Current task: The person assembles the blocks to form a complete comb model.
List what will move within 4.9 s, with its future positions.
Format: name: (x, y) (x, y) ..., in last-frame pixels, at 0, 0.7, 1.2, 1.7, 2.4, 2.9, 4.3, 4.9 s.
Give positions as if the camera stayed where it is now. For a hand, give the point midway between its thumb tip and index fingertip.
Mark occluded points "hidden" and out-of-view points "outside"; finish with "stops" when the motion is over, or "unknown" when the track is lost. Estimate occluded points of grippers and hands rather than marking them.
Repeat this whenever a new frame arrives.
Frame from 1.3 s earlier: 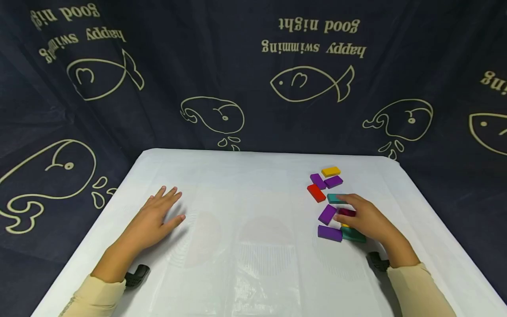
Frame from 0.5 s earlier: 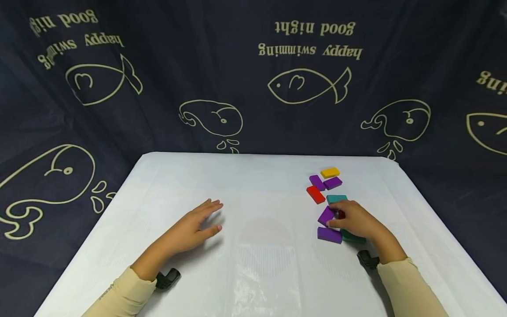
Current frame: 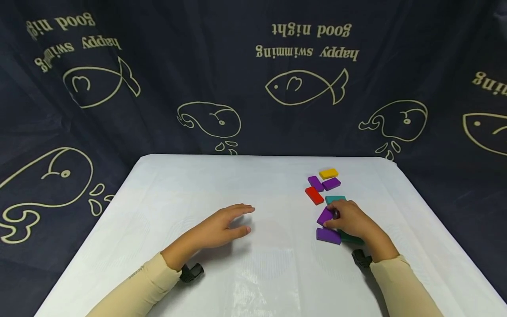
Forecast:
purple rectangular block: (328, 236) (328, 236) (329, 236) (327, 243) (323, 248) (320, 252) (261, 190) (254, 183)
left hand: (254, 221) (307, 233) (325, 241) (324, 248) (327, 252) (323, 256) (263, 190) (256, 183)

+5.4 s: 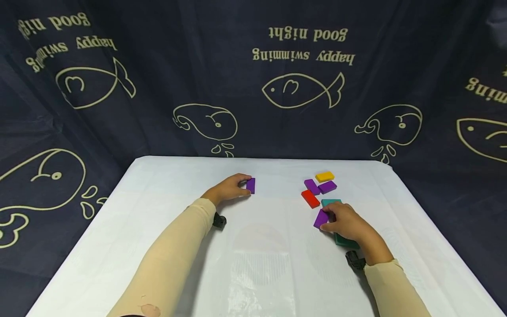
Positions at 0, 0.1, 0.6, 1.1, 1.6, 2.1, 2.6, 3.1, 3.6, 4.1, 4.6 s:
purple rectangular block: (322, 219) (322, 220) (321, 220) (321, 220) (321, 218) (316, 215) (306, 208) (291, 205) (277, 201) (266, 197) (254, 198)
right hand: (323, 221) (322, 221) (323, 221) (323, 221) (323, 219) (319, 213) (307, 208) (294, 205) (278, 200) (268, 196) (256, 198)

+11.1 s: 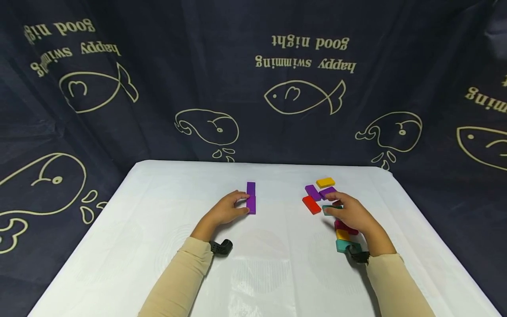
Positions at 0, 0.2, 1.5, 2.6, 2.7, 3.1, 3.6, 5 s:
teal rectangular block: (349, 247) (349, 247) (348, 248) (335, 254) (335, 254) (335, 256) (319, 239) (258, 219)
right hand: (326, 204) (330, 205) (352, 249) (337, 255) (337, 255) (337, 257) (322, 241) (260, 218)

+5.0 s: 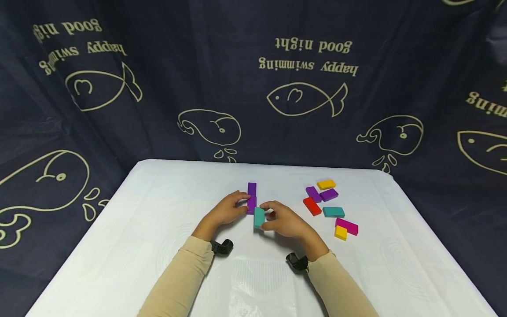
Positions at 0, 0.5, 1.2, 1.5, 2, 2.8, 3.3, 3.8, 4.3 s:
right hand: (261, 219) (255, 222) (253, 226) (253, 224) (253, 225) (253, 226) (253, 226) (253, 226) (259, 222)

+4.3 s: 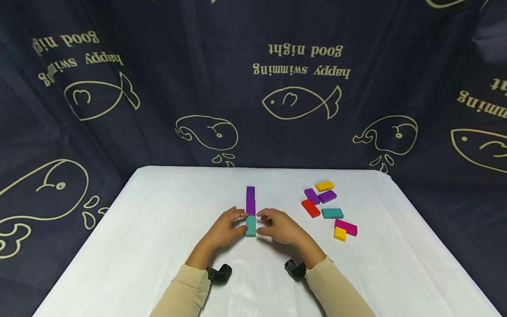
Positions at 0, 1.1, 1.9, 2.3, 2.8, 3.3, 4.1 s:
right hand: (258, 224) (334, 225) (336, 232) (335, 233) (333, 234) (333, 235) (334, 239)

